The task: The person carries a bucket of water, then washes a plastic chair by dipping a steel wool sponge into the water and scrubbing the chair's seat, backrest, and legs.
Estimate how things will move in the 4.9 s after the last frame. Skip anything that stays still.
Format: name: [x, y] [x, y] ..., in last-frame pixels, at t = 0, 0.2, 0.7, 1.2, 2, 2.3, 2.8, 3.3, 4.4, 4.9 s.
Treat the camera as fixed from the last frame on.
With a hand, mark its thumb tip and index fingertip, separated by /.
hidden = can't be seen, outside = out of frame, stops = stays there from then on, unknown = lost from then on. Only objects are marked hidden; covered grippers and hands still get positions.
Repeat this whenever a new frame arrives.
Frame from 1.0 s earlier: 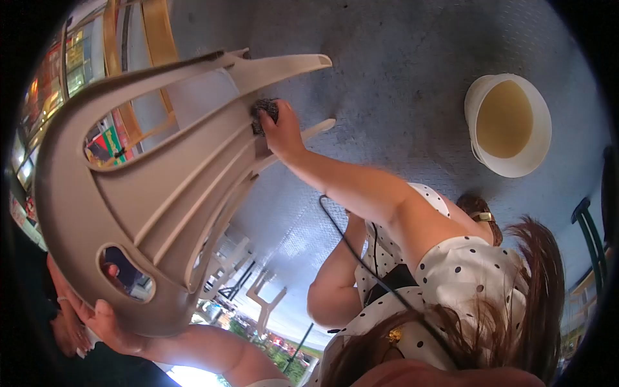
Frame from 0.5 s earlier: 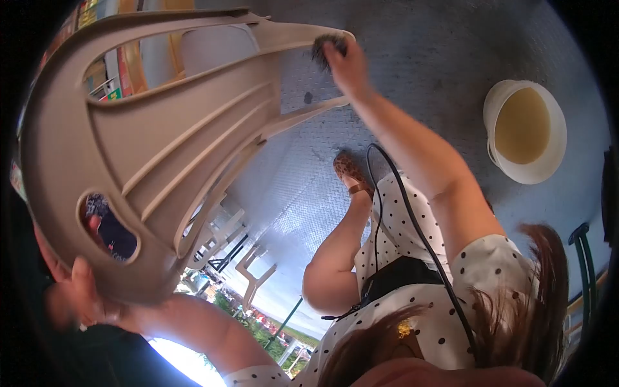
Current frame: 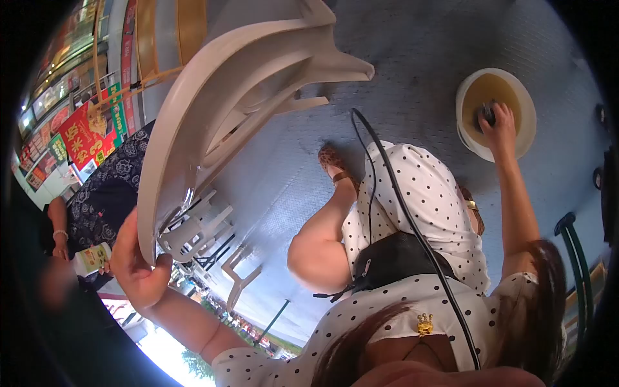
beige plastic chair: [237, 102] [252, 103] [252, 103] [272, 87] [275, 56] [282, 59] [319, 32] [307, 35] [310, 27] [303, 28]
steel wool sponge: [487, 114] [485, 130] [510, 103] [452, 78] [327, 70] [325, 71] [367, 65] [329, 46] [359, 53] [362, 58]
left hand: [166, 263]/[138, 214] [154, 312]/[102, 184] [92, 229]/[91, 115] [210, 257]/[138, 94] [137, 230]/[78, 108] [130, 225]/[78, 115] [176, 149]/[132, 49] [168, 121]/[157, 35] [135, 72]/outside [163, 99]/[163, 3]
right hand: [483, 113]/[491, 108] [481, 139]/[487, 129] [511, 117]/[509, 101] [437, 77]/[449, 59] [327, 78]/[329, 62] [330, 80]/[331, 64] [363, 73]/[367, 62] [339, 47]/[342, 40] [367, 53]/[365, 49] [366, 62]/[365, 53]

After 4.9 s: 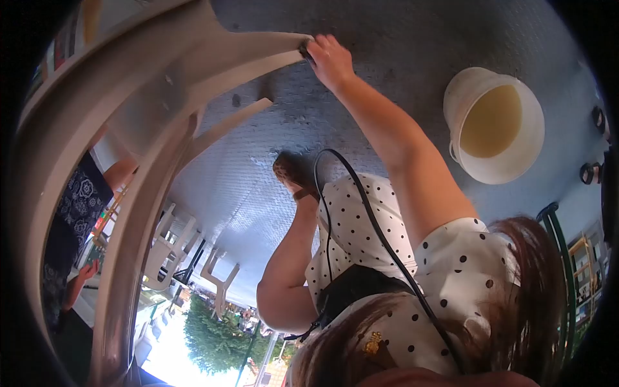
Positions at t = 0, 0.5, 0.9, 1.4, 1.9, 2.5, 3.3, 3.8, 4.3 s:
beige plastic chair: [131, 121] [121, 137] [113, 154] [102, 177] [77, 337] [133, 370] [131, 359] [123, 196] [150, 150]
steel wool sponge: [307, 51] [319, 60] [315, 47] [317, 61] [494, 126] [531, 155] [465, 103] [223, 51] [306, 81]
right hand: [313, 56]/[310, 44] [322, 55]/[315, 49] [319, 49]/[312, 43] [324, 74]/[315, 66] [492, 135]/[496, 114] [521, 162]/[530, 153] [433, 112]/[468, 80] [200, 71]/[208, 55] [297, 85]/[306, 72]

